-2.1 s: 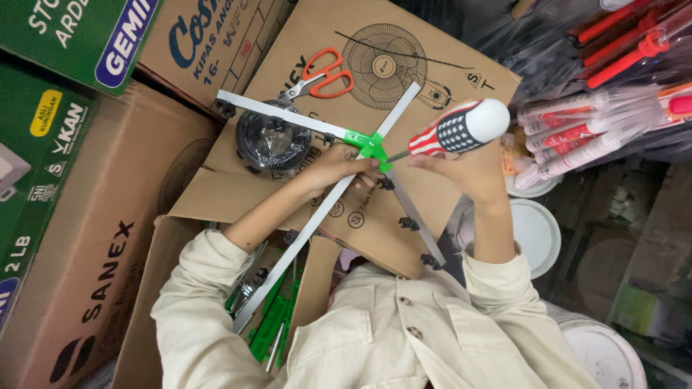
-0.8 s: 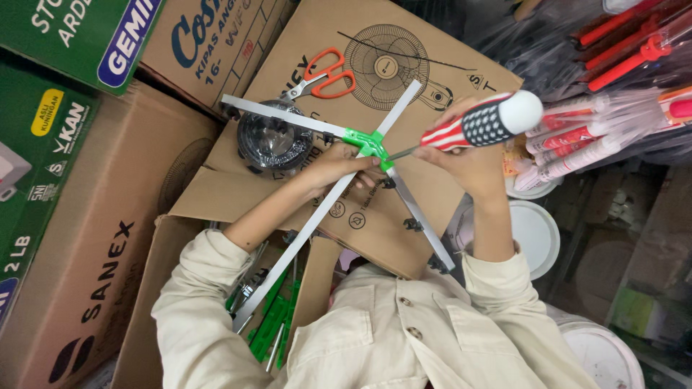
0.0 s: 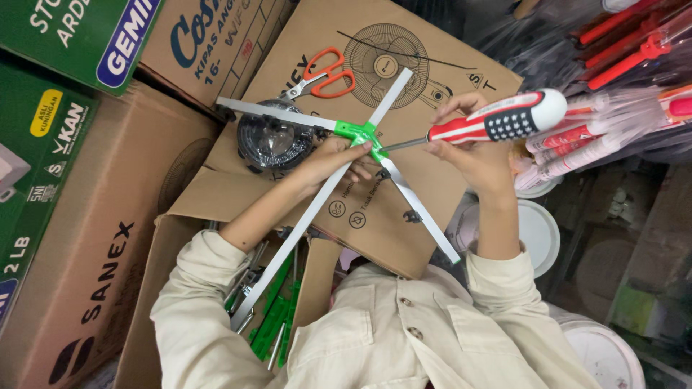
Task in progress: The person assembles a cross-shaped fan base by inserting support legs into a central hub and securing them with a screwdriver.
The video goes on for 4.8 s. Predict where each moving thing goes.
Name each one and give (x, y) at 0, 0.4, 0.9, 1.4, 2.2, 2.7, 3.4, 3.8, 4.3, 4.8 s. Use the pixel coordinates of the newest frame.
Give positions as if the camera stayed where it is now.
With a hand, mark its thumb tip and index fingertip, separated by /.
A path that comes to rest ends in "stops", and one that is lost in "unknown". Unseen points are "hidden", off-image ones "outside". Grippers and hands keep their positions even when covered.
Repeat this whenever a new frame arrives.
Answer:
aluminium cross frame with green hub: (362, 135) (353, 121) (364, 130) (367, 134) stops
American flag handle screwdriver: (481, 125) (483, 143) (527, 120) (497, 119) (487, 123) (488, 126) (470, 128) (450, 145) (447, 139) (460, 144)
left hand: (369, 145)/(374, 153) (358, 131)/(370, 140) (366, 141)/(373, 148) (371, 148)/(377, 149) stops
right hand: (424, 145)/(450, 109) (436, 153)/(451, 116) (487, 111)/(508, 111) (460, 111)/(485, 104) (445, 119)/(474, 107) (445, 120)/(474, 110) (423, 134)/(457, 113) (424, 157)/(458, 100) (438, 157)/(491, 102) (473, 166)/(513, 110)

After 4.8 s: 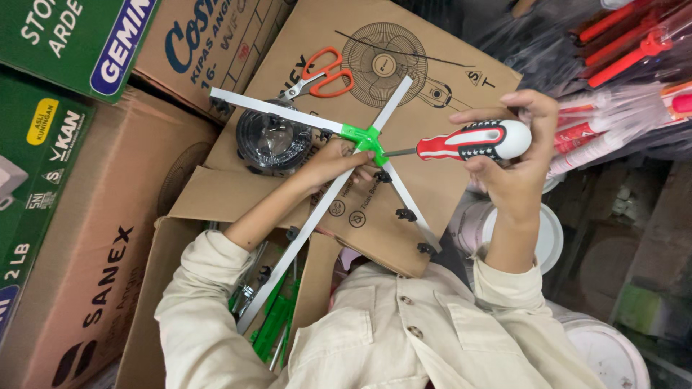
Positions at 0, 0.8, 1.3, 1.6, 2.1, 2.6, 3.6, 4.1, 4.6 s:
American flag handle screwdriver: (460, 144) (464, 149) (468, 153) (475, 151) (487, 161) (475, 160) (479, 147) (474, 162) (472, 170)
right hand: (473, 166)/(512, 109) (474, 175)/(500, 135) (462, 164)/(517, 130) (478, 171)/(521, 131) (505, 177)/(531, 145) (475, 176)/(525, 143) (488, 163)/(555, 125) (476, 187)/(525, 139) (471, 190)/(518, 152)

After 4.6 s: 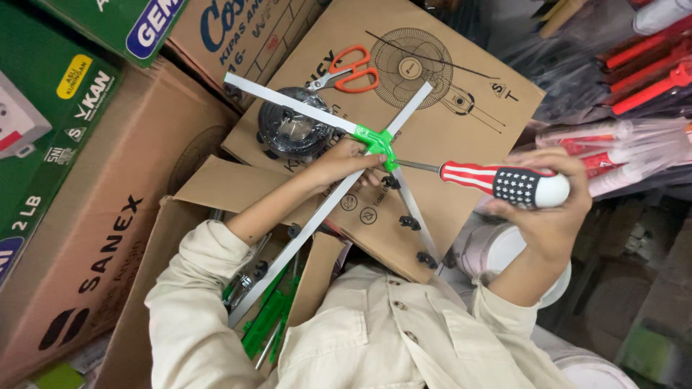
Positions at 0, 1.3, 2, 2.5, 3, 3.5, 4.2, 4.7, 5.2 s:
American flag handle screwdriver: (487, 180) (498, 160) (485, 174) (489, 169) (492, 173) (498, 166) (494, 172) stops
right hand: (484, 201)/(536, 167) (497, 179)/(546, 144) (503, 200)/(538, 155) (519, 201)/(543, 146) (488, 195)/(555, 143) (503, 192)/(554, 138) (501, 195)/(542, 153) (509, 202)/(536, 142) (498, 206)/(535, 147)

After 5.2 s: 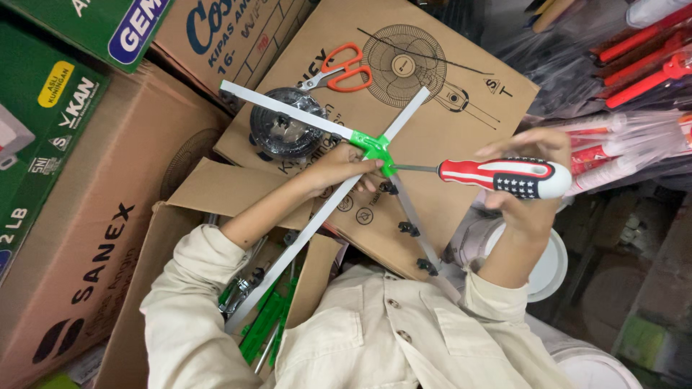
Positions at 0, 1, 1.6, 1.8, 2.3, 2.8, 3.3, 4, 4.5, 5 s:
American flag handle screwdriver: (487, 175) (494, 177) (524, 161) (512, 162) (495, 162) (490, 164) (488, 165) (482, 175) stops
right hand: (490, 207)/(527, 147) (500, 214)/(518, 160) (534, 184)/(571, 130) (529, 186)/(554, 135) (501, 187)/(534, 139) (482, 183)/(532, 144) (482, 177)/(534, 140) (468, 205)/(516, 141) (480, 192)/(510, 154) (487, 211)/(510, 154)

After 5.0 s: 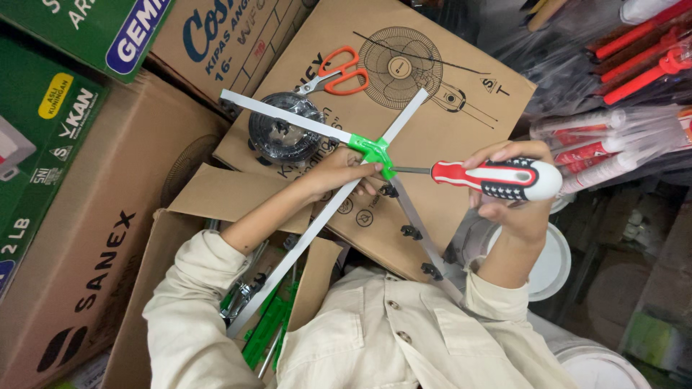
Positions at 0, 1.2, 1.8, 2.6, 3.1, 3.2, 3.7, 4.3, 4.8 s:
American flag handle screwdriver: (481, 177) (477, 183) (472, 183) (479, 173) (469, 173) (474, 173) (457, 183) (464, 173) (478, 172)
right hand: (485, 212)/(506, 155) (467, 213)/(482, 167) (454, 211)/(476, 159) (451, 193)/(488, 135) (456, 195)/(489, 155) (447, 183)/(481, 153) (450, 208)/(459, 169) (441, 196)/(456, 155) (437, 182)/(455, 147)

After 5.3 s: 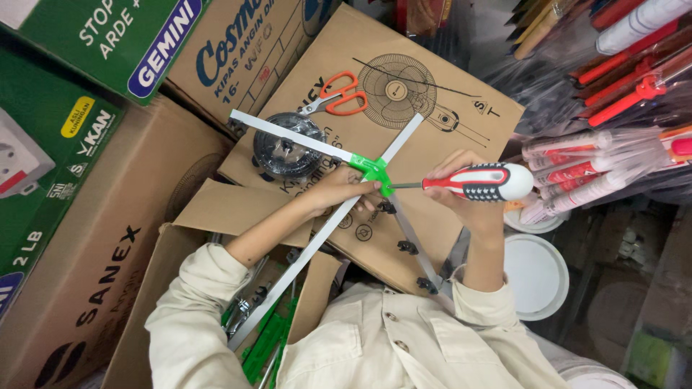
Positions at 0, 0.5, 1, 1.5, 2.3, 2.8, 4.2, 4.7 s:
American flag handle screwdriver: (464, 184) (454, 182) (464, 192) (454, 196) (473, 181) (457, 168) (459, 178) (530, 144)
right hand: (424, 190)/(441, 174) (434, 203)/(444, 170) (424, 203)/(447, 181) (421, 210)/(444, 186) (427, 190)/(454, 173) (435, 192)/(444, 164) (430, 200)/(439, 168) (509, 138)/(510, 138)

